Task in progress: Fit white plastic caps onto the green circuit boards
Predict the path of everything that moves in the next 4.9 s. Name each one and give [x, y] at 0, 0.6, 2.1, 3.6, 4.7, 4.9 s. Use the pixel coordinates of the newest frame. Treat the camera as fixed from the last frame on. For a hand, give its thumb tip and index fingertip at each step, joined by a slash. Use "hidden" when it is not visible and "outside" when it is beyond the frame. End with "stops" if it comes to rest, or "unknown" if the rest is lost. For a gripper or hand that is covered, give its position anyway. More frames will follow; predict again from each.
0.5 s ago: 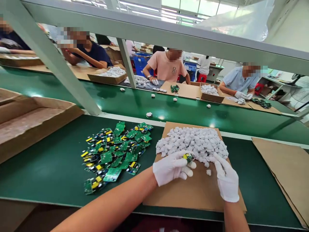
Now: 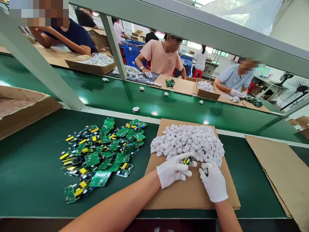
green circuit board: [188, 160] [187, 161] [184, 156] [186, 161] stops
white plastic cap: hidden [202, 164] [193, 157] [190, 160] hidden hidden
left hand: [189, 169]/[193, 154] [192, 167]/[191, 156] [189, 159]/[192, 153] [193, 168]/[195, 156] [194, 162]/[193, 167] [193, 161]/[193, 165]
right hand: [203, 169]/[202, 168] [213, 160]/[204, 167] [198, 164]/[198, 163] [193, 165]/[193, 162] [189, 168]/[188, 159] [190, 166]/[194, 149]

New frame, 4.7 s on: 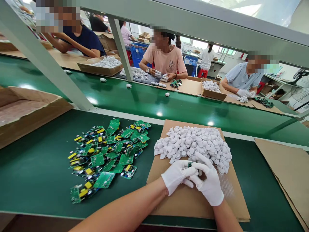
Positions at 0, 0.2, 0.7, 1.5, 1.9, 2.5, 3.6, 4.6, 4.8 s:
left hand: [199, 168]/[198, 173] [198, 167]/[198, 171] [200, 176]/[202, 169] [193, 176]/[199, 167] [199, 170]/[198, 172] [195, 167]/[198, 168] [196, 170]/[200, 169] [200, 171]/[204, 173] [197, 167]/[203, 171]
right hand: [193, 173]/[193, 164] [194, 171]/[199, 154] [196, 167]/[191, 158] [196, 170]/[192, 163] [195, 174]/[198, 156] [201, 165]/[196, 156] [197, 169]/[193, 157] [202, 165]/[190, 159] [197, 168]/[191, 159]

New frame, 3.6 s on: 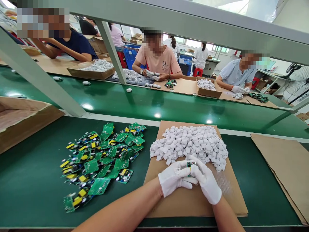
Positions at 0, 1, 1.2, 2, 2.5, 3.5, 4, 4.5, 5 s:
green circuit board: [190, 164] [191, 165] [190, 164] [189, 164] [188, 163] [186, 164] [191, 169] [165, 112] [103, 111]
white plastic cap: hidden hidden hidden [189, 169] [188, 168] [191, 172] [192, 175] [146, 142] [102, 110]
left hand: [192, 170]/[197, 168] [196, 170]/[201, 172] [193, 167]/[200, 170] [196, 169]/[197, 175] [195, 167]/[196, 173] [196, 170]/[198, 171] [196, 169]/[196, 173] [174, 119]/[170, 111] [154, 122]/[150, 120]
right hand: [194, 168]/[190, 157] [199, 164]/[187, 159] [193, 167]/[188, 159] [199, 166]/[188, 160] [195, 167]/[188, 159] [192, 167]/[186, 162] [196, 167]/[189, 158] [190, 173]/[189, 157] [189, 174]/[188, 159]

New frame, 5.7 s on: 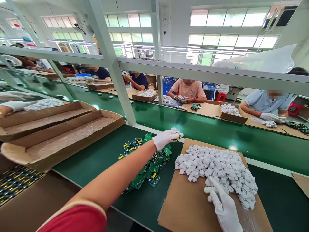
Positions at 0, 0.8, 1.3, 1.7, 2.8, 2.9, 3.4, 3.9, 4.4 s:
green circuit board: [177, 137] [208, 193] stops
left hand: [181, 136]/[183, 138] [211, 194]/[216, 196] [211, 195]/[217, 198] [211, 193]/[214, 195] [210, 198]/[215, 192] [211, 200]/[216, 195] [212, 199]/[218, 194] [212, 200]/[217, 193] [215, 201]/[216, 194]
right hand: [213, 191]/[211, 177] [216, 186]/[214, 177] [221, 195]/[219, 185] [221, 190]/[221, 190] [259, 210]/[255, 216] [251, 220]/[250, 217] outside/[241, 213] outside/[253, 217] [245, 215]/[242, 201]

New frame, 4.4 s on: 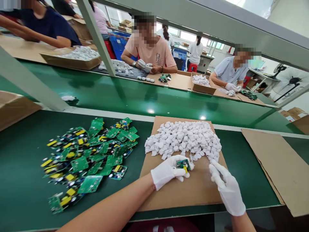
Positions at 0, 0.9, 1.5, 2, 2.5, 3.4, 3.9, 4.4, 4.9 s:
green circuit board: [183, 166] [178, 154] [178, 155] [180, 158] [180, 157] [180, 156] [178, 156] [182, 155] [183, 159]
left hand: [188, 173]/[190, 165] [182, 157]/[186, 154] [182, 158]/[186, 157] [184, 161]/[188, 158] [183, 158]/[186, 156] [183, 157]/[187, 154] [185, 160]/[188, 160] [182, 157]/[188, 159] [185, 161]/[189, 161]
right hand: [212, 172]/[211, 162] [192, 161]/[192, 156] [188, 162]/[188, 156] [186, 161]/[186, 157] unknown

